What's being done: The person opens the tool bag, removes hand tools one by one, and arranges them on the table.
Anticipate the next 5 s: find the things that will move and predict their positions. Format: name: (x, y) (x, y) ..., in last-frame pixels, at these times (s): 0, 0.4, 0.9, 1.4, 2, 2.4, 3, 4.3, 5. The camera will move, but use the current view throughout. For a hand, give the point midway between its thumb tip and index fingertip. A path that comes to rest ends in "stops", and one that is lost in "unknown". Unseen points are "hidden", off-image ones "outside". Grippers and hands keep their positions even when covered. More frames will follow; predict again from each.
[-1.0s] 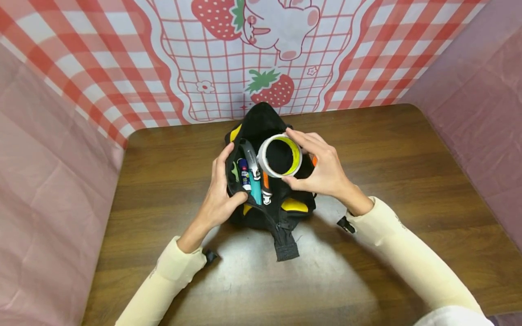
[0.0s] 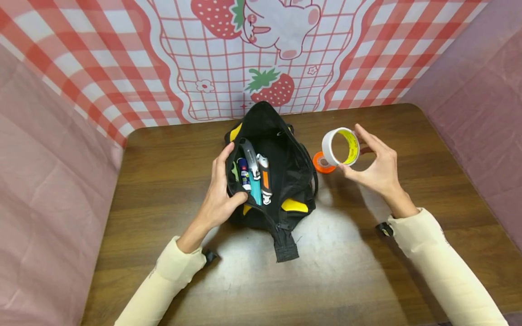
white tape roll with yellow core: (340, 148) (350, 147) (355, 152) (354, 155) (352, 158) stops
right hand: (352, 146) (360, 145) (364, 148) (361, 150) (359, 152) (358, 153) (356, 154) (316, 136) (279, 135)

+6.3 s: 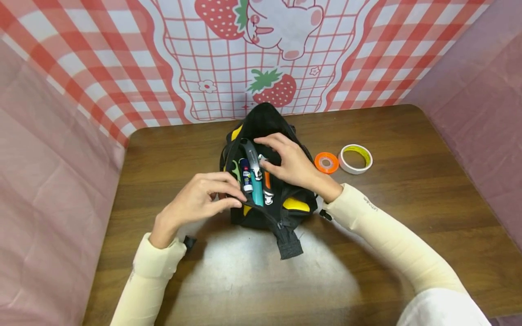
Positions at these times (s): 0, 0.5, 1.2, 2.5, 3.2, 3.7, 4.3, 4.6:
black and orange utility knife: (268, 179) (268, 179) (267, 178) (271, 173) (272, 172) (273, 169) (272, 165) (272, 163)
right hand: (262, 152) (261, 159) (262, 163) (267, 159) (268, 159) (266, 156) (267, 149) (266, 147)

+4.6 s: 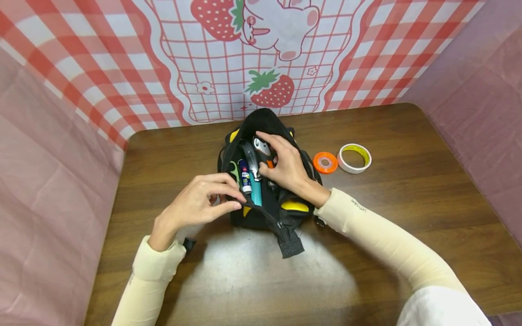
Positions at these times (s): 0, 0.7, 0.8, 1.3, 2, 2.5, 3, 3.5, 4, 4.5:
black and orange utility knife: (269, 164) (268, 160) (269, 160) (281, 153) (315, 146) (355, 140) (387, 147) (398, 153) (392, 154) (383, 156)
right hand: (264, 148) (264, 144) (266, 142) (281, 136) (321, 123) (364, 121) (394, 129) (404, 134) (394, 136) (381, 140)

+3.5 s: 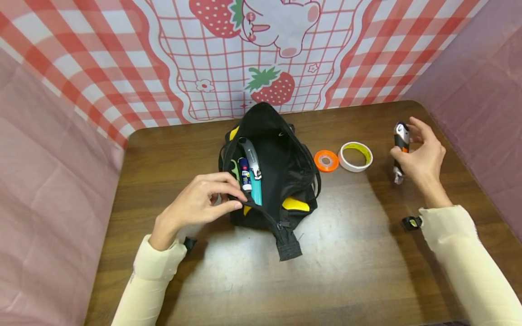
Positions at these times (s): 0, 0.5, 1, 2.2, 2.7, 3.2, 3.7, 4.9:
black and orange utility knife: (400, 151) (393, 153) (383, 154) (379, 158) stops
right hand: (406, 132) (396, 135) (383, 138) (379, 143) (383, 137) (384, 117) (353, 111) (281, 128)

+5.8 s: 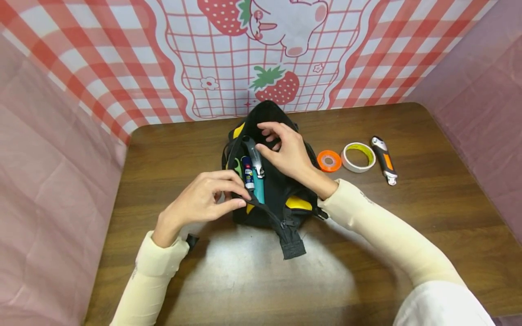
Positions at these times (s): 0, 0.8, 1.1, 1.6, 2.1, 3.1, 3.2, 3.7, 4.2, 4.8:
right hand: (262, 136) (258, 154) (259, 154) (261, 157) (262, 158) (260, 159) (260, 159) (262, 160) (263, 160) (266, 159)

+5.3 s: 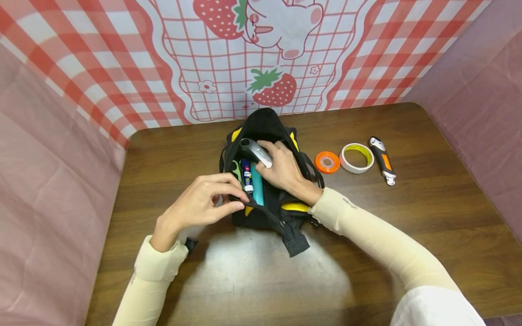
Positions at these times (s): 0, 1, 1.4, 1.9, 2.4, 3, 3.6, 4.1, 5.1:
silver utility knife: (259, 153) (282, 142) (320, 135) (371, 131) (401, 139) (407, 145) (401, 151) (399, 153) (398, 156)
right hand: (264, 152) (290, 143) (327, 137) (377, 133) (407, 139) (413, 145) (406, 152) (402, 157) (404, 135)

